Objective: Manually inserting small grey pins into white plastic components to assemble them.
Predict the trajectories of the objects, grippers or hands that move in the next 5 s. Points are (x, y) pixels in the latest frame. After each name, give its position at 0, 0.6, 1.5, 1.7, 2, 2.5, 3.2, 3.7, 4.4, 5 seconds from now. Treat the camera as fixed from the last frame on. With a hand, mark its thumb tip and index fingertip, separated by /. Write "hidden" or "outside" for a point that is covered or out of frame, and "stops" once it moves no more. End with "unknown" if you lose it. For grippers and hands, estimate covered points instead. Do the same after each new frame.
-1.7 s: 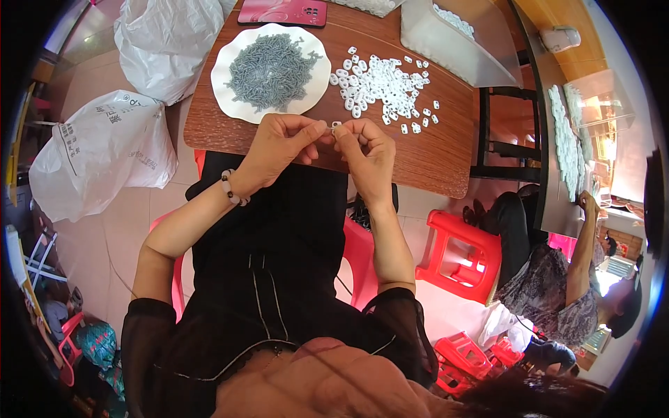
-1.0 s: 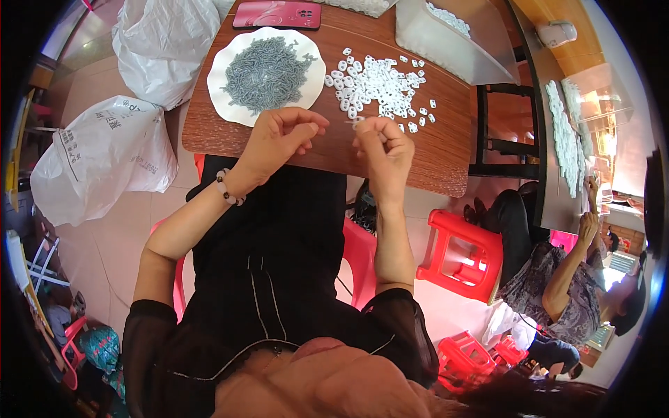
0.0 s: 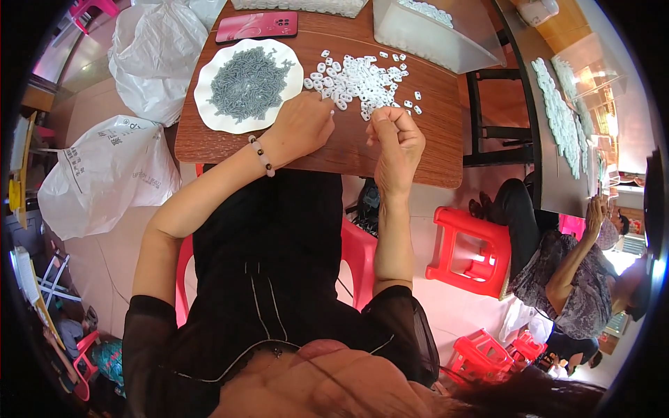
small white plastic component: (371, 115) (363, 112) (323, 127) (325, 126) (328, 126) (317, 129) (315, 129) (314, 129) (306, 133) (299, 154)
small white plastic component: (332, 113) (325, 122) (297, 128) (300, 131) (298, 127) (298, 129) (299, 129) (299, 130) (299, 133) (296, 146)
left hand: (329, 118)/(328, 113) (322, 127)/(321, 127) (289, 129)/(300, 124) (293, 130)/(302, 124) (292, 126)/(300, 121) (287, 127)/(299, 122) (287, 128)/(297, 124) unknown
right hand: (379, 113)/(374, 117) (371, 112)/(364, 117) (328, 128)/(324, 132) (330, 127)/(326, 131) (332, 126)/(329, 129) (319, 134)/(321, 136) (318, 133)/(320, 138) (317, 134)/(318, 138) (307, 137)/(311, 139) (291, 165)/(291, 127)

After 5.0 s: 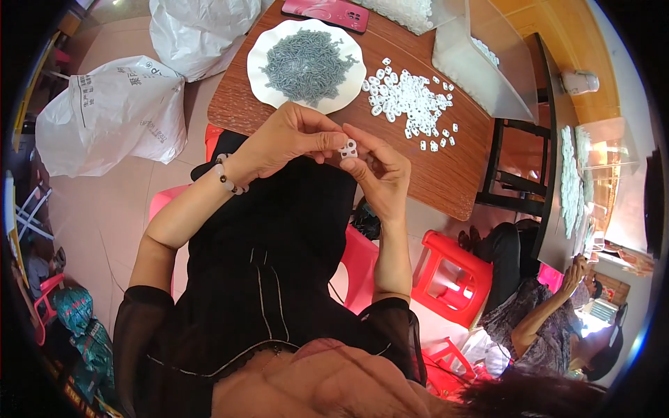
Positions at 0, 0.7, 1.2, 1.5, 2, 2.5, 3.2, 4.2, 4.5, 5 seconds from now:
small white plastic component: (349, 145) (351, 146) (350, 151) (350, 153) (354, 155) (357, 156) (356, 159) (350, 138) stops
left hand: (342, 139)/(345, 141) (344, 137)/(342, 149) (346, 146)/(342, 155) (348, 148)/(343, 157) (349, 152)/(344, 163) (352, 154)/(348, 167) (350, 157)/(347, 169) (341, 129)/(344, 145) stops
right hand: (339, 163)/(349, 125) (340, 160)/(349, 133) (332, 164)/(344, 127) (332, 166)/(339, 132) (336, 164)/(340, 137) (338, 160)/(342, 138) (342, 167)/(340, 140) (351, 151)/(343, 118) (345, 152)/(340, 121) (346, 144)/(339, 125)

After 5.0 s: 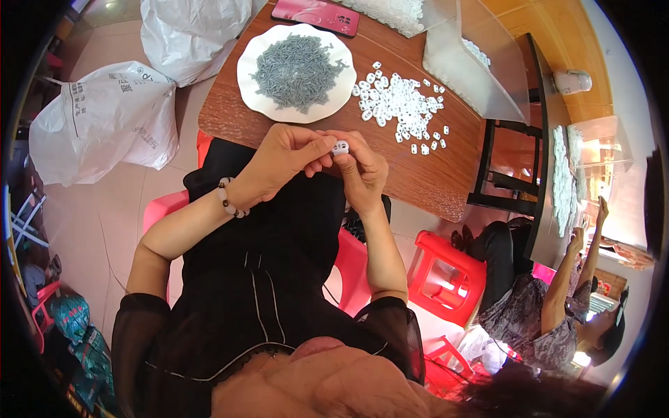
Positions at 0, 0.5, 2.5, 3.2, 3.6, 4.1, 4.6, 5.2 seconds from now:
small white plastic component: hidden hidden (398, 127) (339, 151) (342, 147) (360, 144) (366, 149) (353, 147)
left hand: (331, 140)/(335, 154) (327, 130)/(329, 148) (327, 142)/(333, 150) (337, 143)/(335, 160) (337, 147)/(339, 156) (337, 150)/(339, 156) (290, 94)/(290, 81) (293, 85)/(288, 84)
right hand: (337, 152)/(330, 132) (339, 154)/(339, 124) (399, 134)/(403, 137) (349, 156)/(345, 148) (339, 153)/(342, 142) (362, 144)/(363, 141) (365, 150)/(363, 146) (354, 150)/(352, 144)

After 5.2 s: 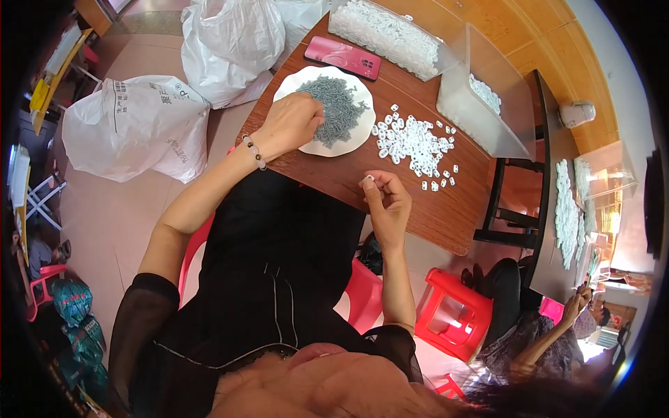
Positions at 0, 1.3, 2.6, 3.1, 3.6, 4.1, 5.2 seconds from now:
small grey pin: hidden (335, 114) (368, 164) (371, 168) (371, 169) hidden (368, 171)
left hand: (320, 120)/(316, 118) (334, 112)/(335, 97) (363, 162)/(363, 164) (367, 166)/(363, 169) (367, 167)/(364, 170) unknown
right hand: (369, 181)/(368, 176) (341, 122)/(345, 121) (378, 168)/(377, 164) (379, 174)/(380, 168) stops

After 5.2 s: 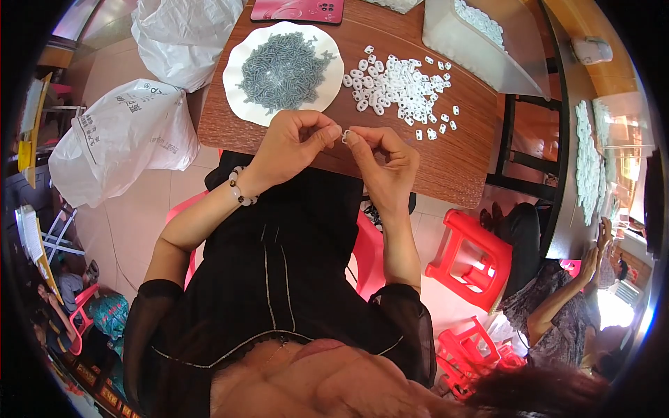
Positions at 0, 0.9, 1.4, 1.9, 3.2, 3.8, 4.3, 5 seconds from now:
small white plastic component: (346, 136) (347, 134) (347, 136) (345, 139) (386, 130) (385, 132) (376, 124) (382, 131)
small grey pin: (343, 134) (344, 131) (344, 133) (343, 136) hidden hidden hidden (378, 126)
small white plastic component: hidden hidden hidden hidden (375, 62) (366, 58) (338, 61) (362, 124)
left hand: (338, 133)/(337, 136) (340, 127)/(339, 134) (336, 130)/(337, 134) (339, 134)/(340, 135) (376, 62)/(379, 56) (364, 58)/(364, 52) (335, 57)/(342, 53) (358, 120)/(364, 119)
right hand: (352, 138)/(354, 132) (353, 136)/(354, 131) (354, 138)/(354, 132) (351, 140)/(351, 135) (393, 135)/(390, 133) (390, 135)/(387, 134) (383, 131)/(384, 126) (389, 134)/(387, 128)

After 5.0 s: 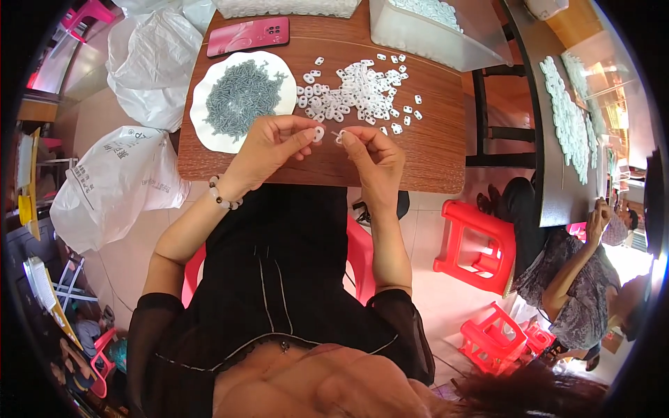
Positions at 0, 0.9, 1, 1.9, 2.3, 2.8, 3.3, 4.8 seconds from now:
small white plastic component: (340, 137) (347, 133) (347, 133) (332, 152) (327, 157) stops
small grey pin: (334, 133) (343, 129) (343, 129) (327, 147) (322, 153) stops
small white plastic component: (319, 134) (326, 143) (327, 143) (314, 147) stops
left hand: (313, 131)/(321, 129) (328, 151)/(326, 142) (328, 152)/(325, 142) (306, 142)/(315, 148) (305, 142)/(312, 151) (307, 144)/(313, 152) stops
right hand: (347, 138)/(345, 132) (354, 134)/(352, 129) (356, 133)/(353, 129) (339, 147)/(338, 151) (332, 152)/(333, 157) stops

